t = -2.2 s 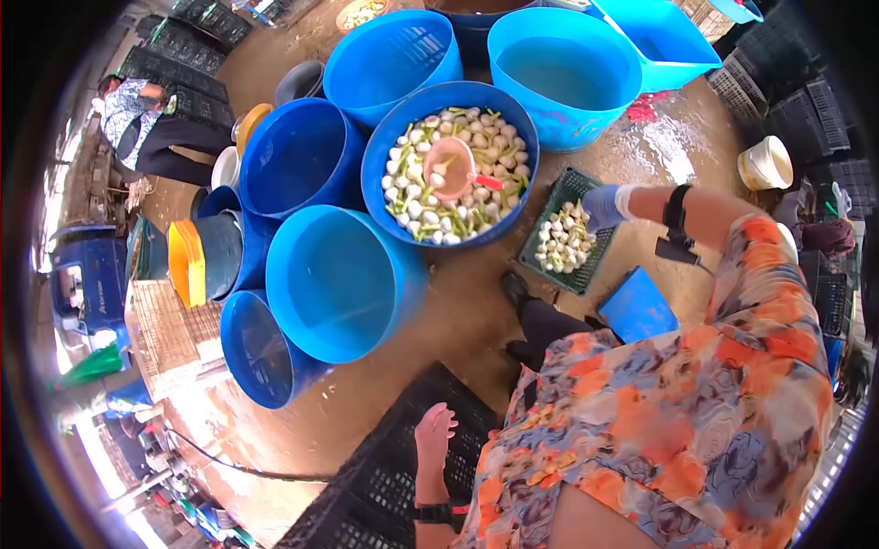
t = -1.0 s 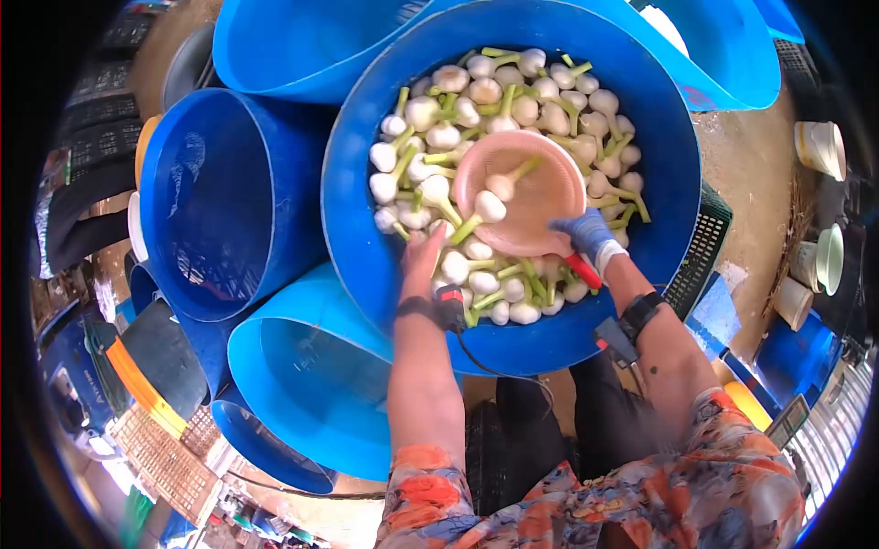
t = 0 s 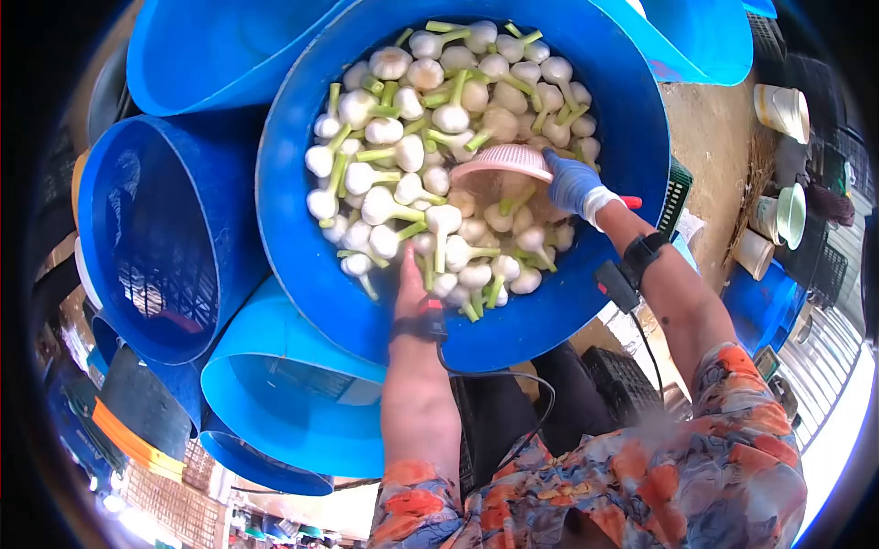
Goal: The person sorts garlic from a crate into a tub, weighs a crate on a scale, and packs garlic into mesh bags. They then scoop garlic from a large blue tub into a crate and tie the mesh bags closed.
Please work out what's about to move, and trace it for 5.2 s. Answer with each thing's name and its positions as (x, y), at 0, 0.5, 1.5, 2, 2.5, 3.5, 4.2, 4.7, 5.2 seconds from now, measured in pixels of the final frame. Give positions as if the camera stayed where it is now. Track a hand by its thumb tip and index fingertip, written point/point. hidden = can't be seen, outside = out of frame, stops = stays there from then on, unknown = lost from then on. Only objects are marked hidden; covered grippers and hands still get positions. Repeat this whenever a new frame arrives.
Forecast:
pink plastic strainer with red handle: (505, 178) (487, 203) (639, 245) (760, 281) (778, 233) (449, 179) (548, 213) (731, 305) (731, 282)
left hand: (406, 237)/(429, 248) (393, 252)/(422, 242) (545, 245)/(555, 241) (740, 237)/(728, 247) (552, 269)/(548, 260) (364, 211)/(367, 194) (438, 203)/(460, 180) (737, 243)/(721, 233) (629, 277)/(625, 269)
right hand: (554, 187)/(547, 156) (536, 214)/(528, 205) (687, 274)/(680, 249) (757, 319)/(771, 295) (776, 273)/(799, 258) (478, 195)/(478, 179) (602, 257)/(591, 222) (723, 348)/(728, 323) (719, 312)/(745, 303)

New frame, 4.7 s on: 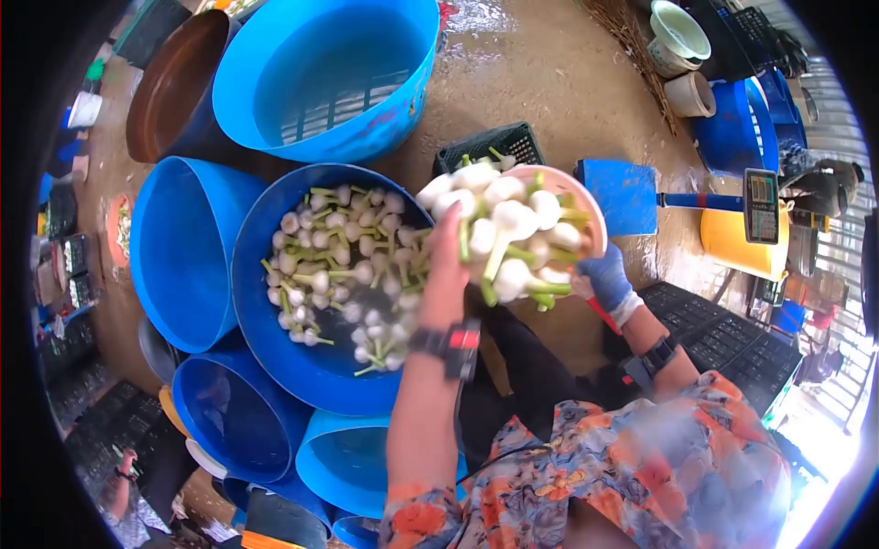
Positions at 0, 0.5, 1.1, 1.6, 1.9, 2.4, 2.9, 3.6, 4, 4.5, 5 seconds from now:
pink plastic strainer with red handle: (549, 222) (575, 189) (386, 251) (399, 305) (385, 310) (394, 292) (562, 211) (494, 204) (358, 306) (364, 299) (364, 299)
left hand: (450, 205)/(459, 199) (412, 293)/(415, 287) (354, 343)/(348, 356) (357, 345)/(370, 338) (335, 356)/(349, 347) (304, 310)/(322, 303) (491, 149)/(491, 156) (494, 267)/(501, 259) (378, 336)/(383, 334) (510, 247)/(495, 236) (505, 203)/(500, 178)
right hand: (572, 263)/(572, 234) (588, 220)/(605, 189) (385, 250)/(370, 229) (397, 299)/(394, 291) (388, 305)/(382, 295) (424, 302)/(421, 283) (596, 225)/(603, 196) (556, 220)/(565, 184) (498, 276)/(488, 244) (586, 221)/(577, 197) (534, 177)/(525, 167)

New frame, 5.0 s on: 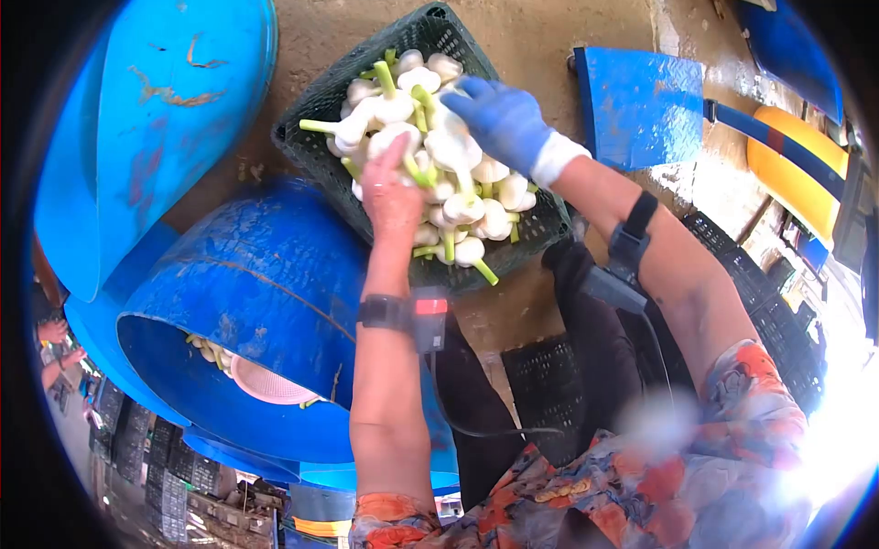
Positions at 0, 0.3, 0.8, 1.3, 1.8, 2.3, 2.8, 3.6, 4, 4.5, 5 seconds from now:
left hand: (424, 187)/(401, 140) (411, 217)/(380, 198) (418, 207)/(398, 203) (404, 221)/(415, 219) (419, 262)/(432, 260) (419, 233)/(409, 232) (395, 245)/(391, 241) (369, 132)/(339, 105) (446, 109)/(435, 80) (354, 122)/(349, 113) (409, 121)/(406, 112)
right hand: (477, 121)/(451, 104) (496, 136)/(498, 100) (506, 284)/(512, 271) (480, 272)/(481, 250) (485, 253)/(477, 241) (484, 242)/(480, 230) (500, 257)/(496, 240) (476, 190)/(478, 149) (484, 189)/(481, 147) (510, 193)/(516, 158) (519, 198)/(526, 172)

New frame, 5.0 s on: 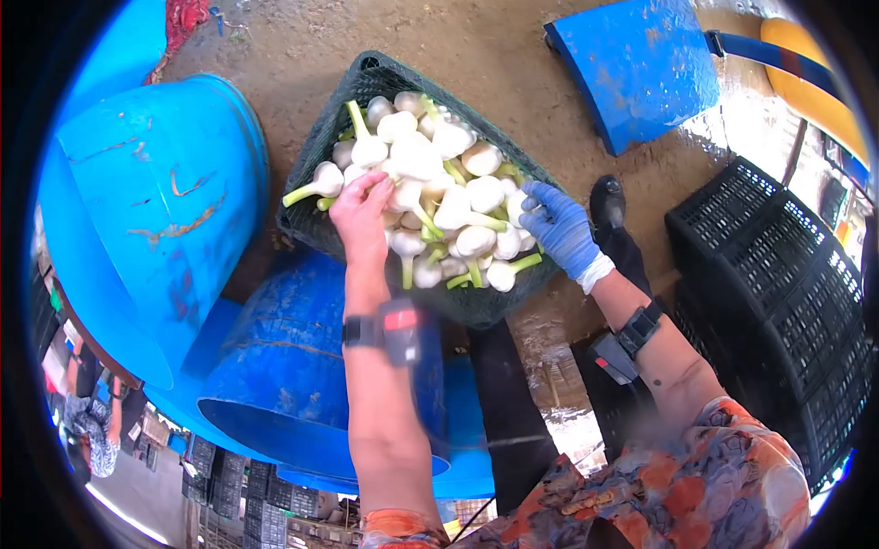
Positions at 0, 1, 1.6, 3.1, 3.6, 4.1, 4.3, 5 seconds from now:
dark green crate of garlic: (426, 192) (426, 192) (426, 192) (593, 187) (698, 91) (687, 73) stops
left hand: (387, 181)/(382, 172) (392, 236)/(381, 235) (380, 197)/(363, 195) (541, 27)/(497, 26) outside outside outside (492, 218)/(474, 205)
right hand: (522, 221)/(523, 191) (504, 265)/(495, 240) (487, 305)/(476, 295) (669, 282)/(672, 277) (745, 201)/(745, 195) (745, 183)/(746, 177) (742, 210)/(742, 214) (764, 299)/(761, 300)

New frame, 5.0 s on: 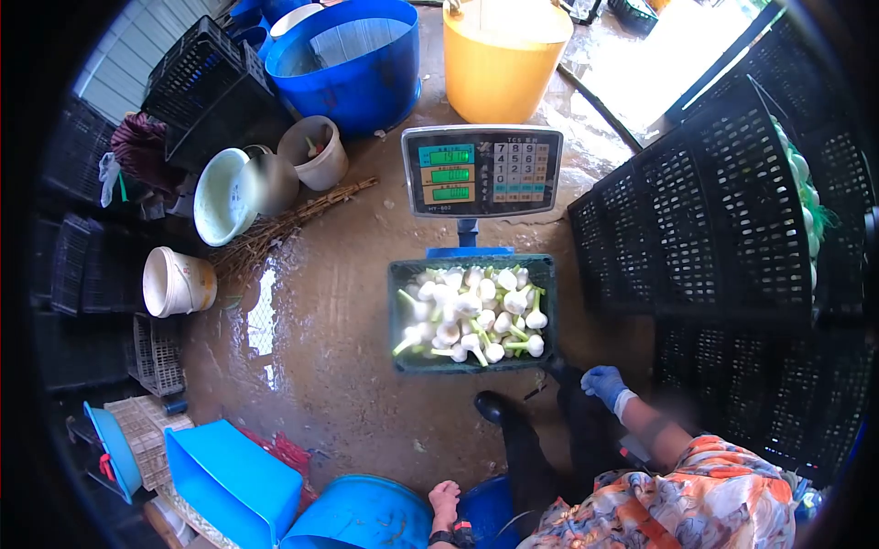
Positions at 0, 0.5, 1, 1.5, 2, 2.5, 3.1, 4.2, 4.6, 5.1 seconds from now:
garlic bulb with green stem: hidden hidden hidden hidden hidden outside (513, 446) hidden hidden hidden
garlic bulb with green stem: hidden hidden hidden hidden hidden outside (536, 460) hidden hidden hidden
left hand: (457, 482)/(455, 480) (462, 489)/(462, 486) (539, 536)/(538, 533) (512, 534)/(500, 546) (511, 522)/(500, 521) outside (508, 450)/(502, 438) (444, 348)/(433, 348) (492, 431)/(488, 429) (483, 448)/(479, 444)
right hand: (583, 377)/(584, 377) (558, 378)/(563, 385) (484, 486)/(478, 480) (530, 530)/(528, 526) (532, 516)/(532, 510) outside/(509, 547) (530, 468)/(528, 447) (565, 359)/(563, 337) (571, 359)/(571, 337) (583, 346)/(583, 329)

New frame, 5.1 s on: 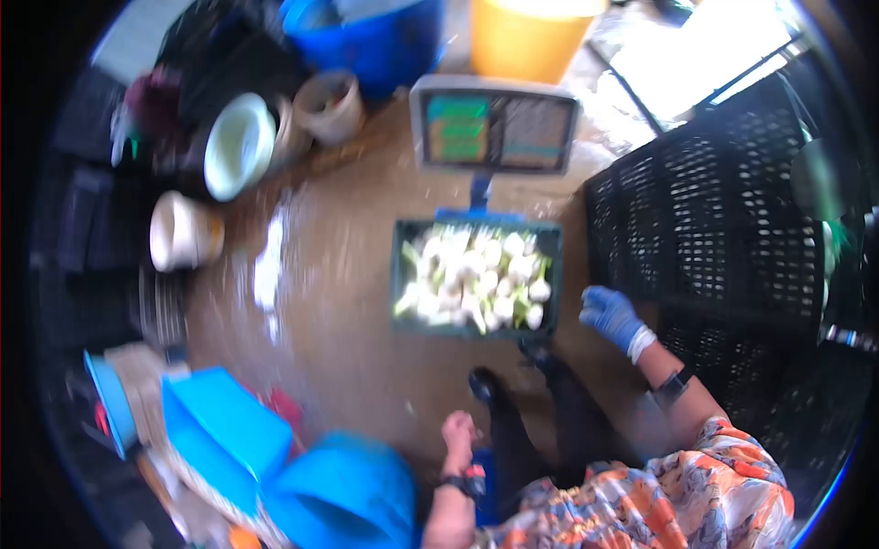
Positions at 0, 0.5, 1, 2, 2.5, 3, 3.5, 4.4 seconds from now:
garlic bulb with short stem: hidden hidden hidden hidden (481, 533) (473, 494) (558, 333) (612, 287)
left hand: (469, 417)/(466, 413) (478, 504)/(476, 503) (497, 525)/(495, 523) (488, 489)/(482, 486) (489, 534)/(482, 531) (482, 499)/(461, 488) (527, 332)/(508, 317) (538, 282)/(520, 261)
right hand: (582, 316)/(584, 299) (519, 397)/(508, 387) (484, 481)/(478, 476) (516, 499)/(512, 492) (502, 511)/(500, 500) (473, 506)/(462, 481) (552, 341)/(551, 322) (612, 294)/(607, 278)

